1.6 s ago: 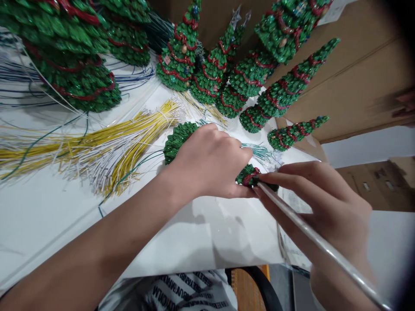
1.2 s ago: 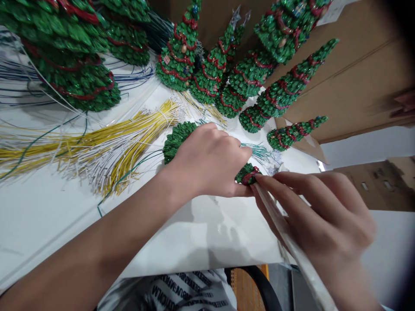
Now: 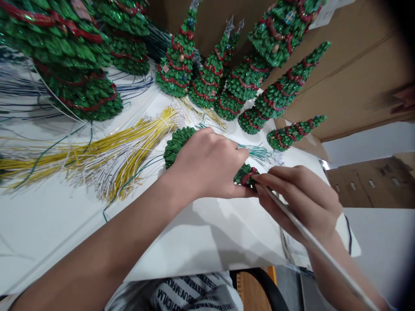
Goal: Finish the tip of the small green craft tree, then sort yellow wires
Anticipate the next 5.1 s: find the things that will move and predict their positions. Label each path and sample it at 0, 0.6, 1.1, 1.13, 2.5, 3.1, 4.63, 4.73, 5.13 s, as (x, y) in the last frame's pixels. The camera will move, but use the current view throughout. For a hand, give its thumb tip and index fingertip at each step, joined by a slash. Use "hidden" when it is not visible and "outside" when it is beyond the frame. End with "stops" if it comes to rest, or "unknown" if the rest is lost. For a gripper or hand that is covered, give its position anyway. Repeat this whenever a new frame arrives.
small green craft tree with red garland: (240, 175) (239, 177) (239, 177) (239, 177) (238, 185) (237, 184) (242, 181) stops
long white craft knife: (309, 236) (338, 200) (343, 201) (343, 202) (326, 185) (322, 186) hidden (312, 243) (287, 231)
left hand: (254, 186)/(232, 164) (254, 191)/(233, 166) (253, 194)/(232, 165) (253, 194)/(231, 166) (249, 207)/(228, 176) (250, 205)/(230, 174) (249, 190)/(233, 169) (248, 188)/(233, 168) (247, 185)/(234, 168)
right hand: (258, 184)/(254, 183) (261, 179)/(259, 182) (270, 180)/(278, 176) (270, 181)/(280, 175) (290, 192)/(272, 185) (283, 191)/(271, 187) unknown

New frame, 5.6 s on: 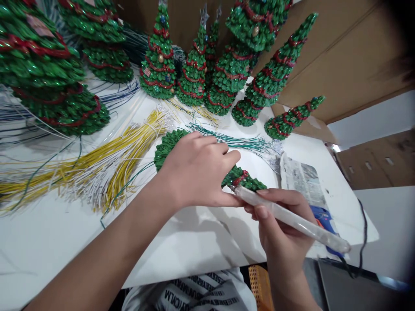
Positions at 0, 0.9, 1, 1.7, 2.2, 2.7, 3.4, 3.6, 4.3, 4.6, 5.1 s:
small green craft tree with red garland: (230, 176) (230, 171) (230, 171) (230, 171) (232, 173) (235, 174) (230, 166) (230, 166) (231, 167) stops
long white craft knife: (288, 217) (321, 219) (331, 224) (317, 235) (302, 245) (317, 223) (314, 154) (308, 146) (290, 109) (275, 105) (312, 198)
left hand: (246, 197)/(226, 166) (248, 190)/(225, 162) (249, 190)/(225, 162) (248, 190)/(225, 162) (251, 189)/(225, 163) (254, 187)/(226, 166) (250, 180)/(224, 157) (250, 180)/(224, 156) (250, 182)/(223, 156) (250, 182)/(223, 156) (249, 184)/(223, 160)
right hand: (254, 207)/(261, 197) (286, 200)/(294, 196) (297, 204)/(304, 199) (265, 205)/(268, 191) (256, 202)/(258, 192) (259, 189)/(260, 200) (247, 152)/(249, 169) (246, 145)/(253, 170) (238, 137)/(248, 163) (237, 139)/(248, 164) (265, 176)/(271, 170)

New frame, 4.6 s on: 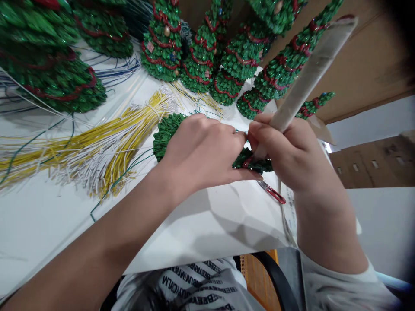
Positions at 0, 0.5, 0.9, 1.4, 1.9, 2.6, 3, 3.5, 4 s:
small green craft tree with red garland: (239, 159) (240, 160) (240, 160) (241, 162) (242, 164) (243, 165) (243, 165) (241, 163) (234, 180)
long white craft knife: (303, 86) (335, 189) (333, 210) (329, 202) (329, 177) (326, 208) (324, 212) (334, 211) (323, 197)
left hand: (258, 173)/(231, 146) (257, 175)/(230, 150) (255, 173)/(229, 150) (256, 175)/(230, 152) (254, 177)/(230, 153) (253, 175)/(231, 155) (253, 175)/(232, 154) (252, 174)/(229, 152) (242, 206)/(222, 174)
right hand: (252, 126)/(263, 153) (280, 166)/(289, 159) (269, 181)/(272, 176) (264, 175)/(265, 172) (273, 159)/(264, 166) (267, 181)/(264, 174) (263, 183)/(261, 175) (275, 182)/(274, 173) (268, 196)/(266, 188)

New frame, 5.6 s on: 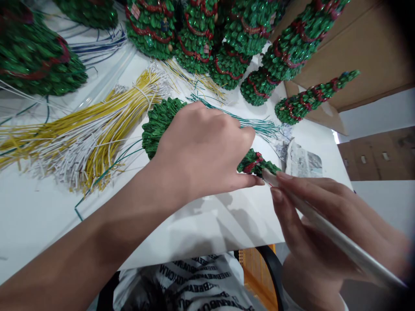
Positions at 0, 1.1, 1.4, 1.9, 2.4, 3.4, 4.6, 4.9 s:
small green craft tree with red garland: (244, 162) (239, 142) (240, 142) (241, 146) stops
long white craft knife: (331, 232) hidden (349, 112) (343, 92) (345, 152) (353, 158) hidden (366, 170)
left hand: (257, 171)/(234, 147) (263, 154)/(231, 131) (265, 157)/(230, 130) (266, 161)/(231, 136) (273, 167)/(232, 135) (275, 164)/(233, 138) (274, 163)/(233, 135) (274, 163)/(232, 132)
right hand: (266, 204)/(284, 178) (278, 117)/(259, 145) (279, 107)/(260, 139) (278, 97)/(268, 147) unknown

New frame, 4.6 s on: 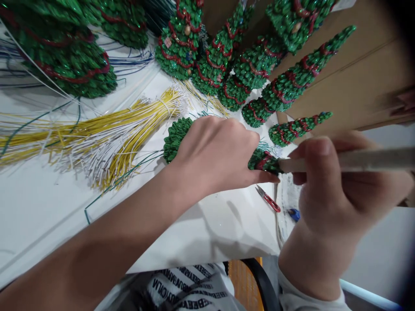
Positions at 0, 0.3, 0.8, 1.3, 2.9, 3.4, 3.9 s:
small green craft tree with red garland: (254, 160) (251, 159) (251, 158) (251, 158) (243, 159) (241, 160) (237, 161)
long white craft knife: (347, 162) (344, 184) (342, 189) (349, 163) hidden (332, 199) (335, 210)
left hand: (277, 176)/(242, 151) (277, 177)/(241, 148) (277, 175)/(241, 148) (276, 177)/(242, 147) (279, 191)/(240, 153) (272, 194)/(240, 155) (267, 192)/(239, 155)
right hand: (308, 139)/(296, 174) (289, 162)/(292, 167) (281, 165)/(289, 170) (297, 147)/(288, 161) unknown

